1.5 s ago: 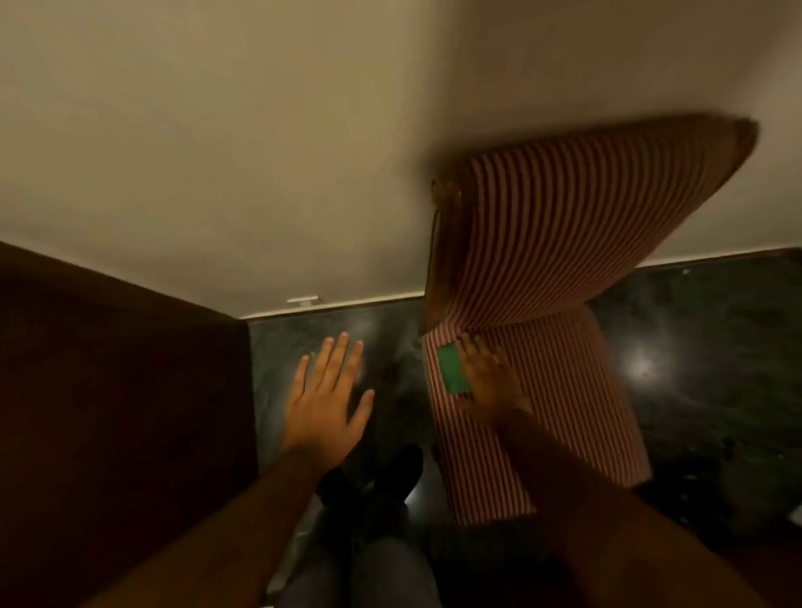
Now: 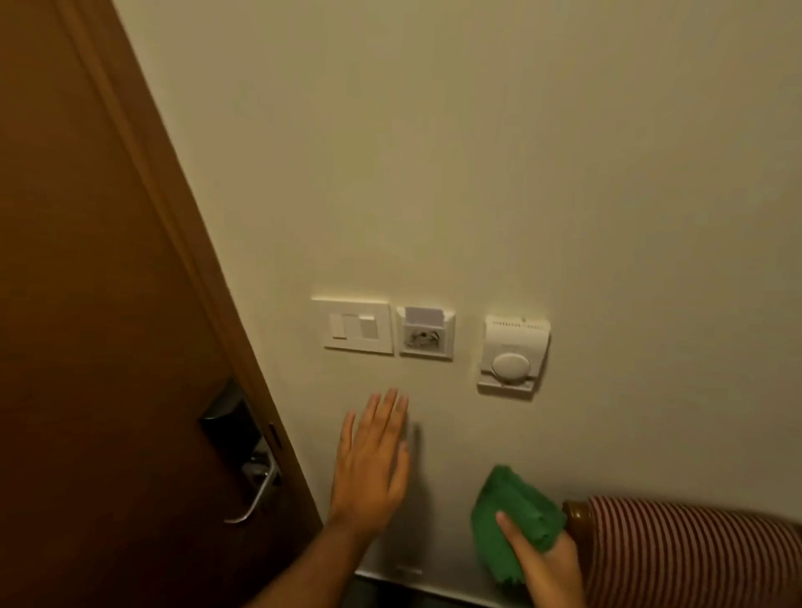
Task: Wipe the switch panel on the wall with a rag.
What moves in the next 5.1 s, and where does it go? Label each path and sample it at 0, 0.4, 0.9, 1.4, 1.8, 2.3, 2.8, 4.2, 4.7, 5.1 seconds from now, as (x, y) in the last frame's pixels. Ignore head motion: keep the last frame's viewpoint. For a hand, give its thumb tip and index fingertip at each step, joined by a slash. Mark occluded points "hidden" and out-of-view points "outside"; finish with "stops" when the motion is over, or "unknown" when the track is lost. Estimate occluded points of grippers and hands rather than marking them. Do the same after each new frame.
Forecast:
green cleaning rag: (514, 521) (447, 351) (445, 360) (441, 374) (448, 356) (442, 358) (448, 358) (417, 370) (390, 344) (389, 349)
left hand: (408, 443)/(406, 389) (373, 220)/(359, 162) (373, 223)/(366, 172) (373, 223)/(362, 172) (376, 225)/(366, 175) (373, 222)/(362, 174) (374, 224)/(365, 176) (373, 223)/(364, 175) (367, 223)/(363, 171) (366, 223)/(363, 171)
right hand: (494, 520)/(502, 496) (436, 357)/(449, 317) (435, 366)/(444, 341) (427, 378)/(444, 353) (441, 359)/(452, 330) (432, 361)/(448, 334) (441, 363)/(454, 334) (407, 378)/(414, 344) (382, 347)/(383, 318) (378, 351)/(381, 321)

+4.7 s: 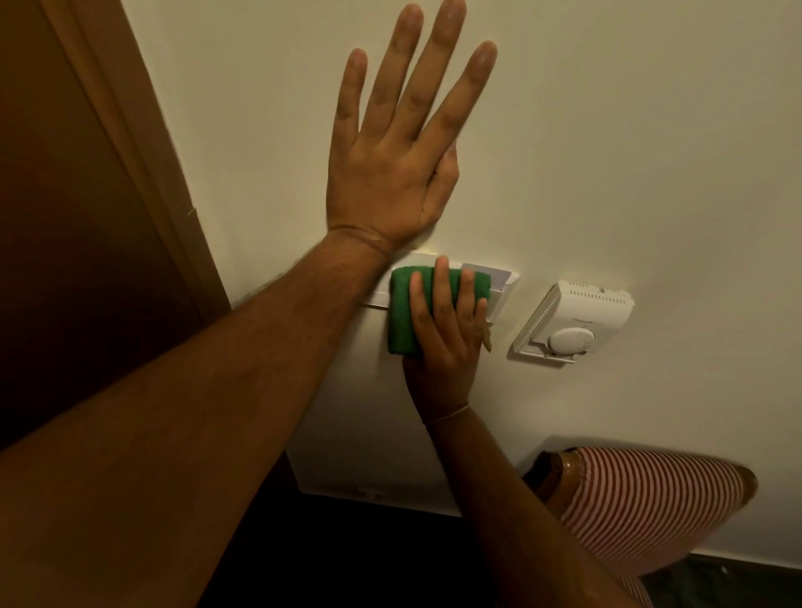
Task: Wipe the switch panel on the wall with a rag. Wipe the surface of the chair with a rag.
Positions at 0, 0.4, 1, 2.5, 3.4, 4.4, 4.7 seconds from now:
green cleaning rag: (431, 306) (429, 311) (482, 339) (465, 321) (581, 242) (665, 437) (595, 588)
left hand: (424, 132)/(446, 41) (423, 131)/(448, 39) (430, 134)/(460, 47) (424, 133)/(449, 39) (440, 134)/(470, 7) (601, 445)/(600, 379) (531, 572)/(529, 518)
right hand: (417, 307)/(428, 272) (412, 311)/(422, 275) (460, 342)/(488, 313) (447, 320)/(458, 288) (556, 247)/(581, 181) (656, 463)/(660, 400) outside/(586, 556)

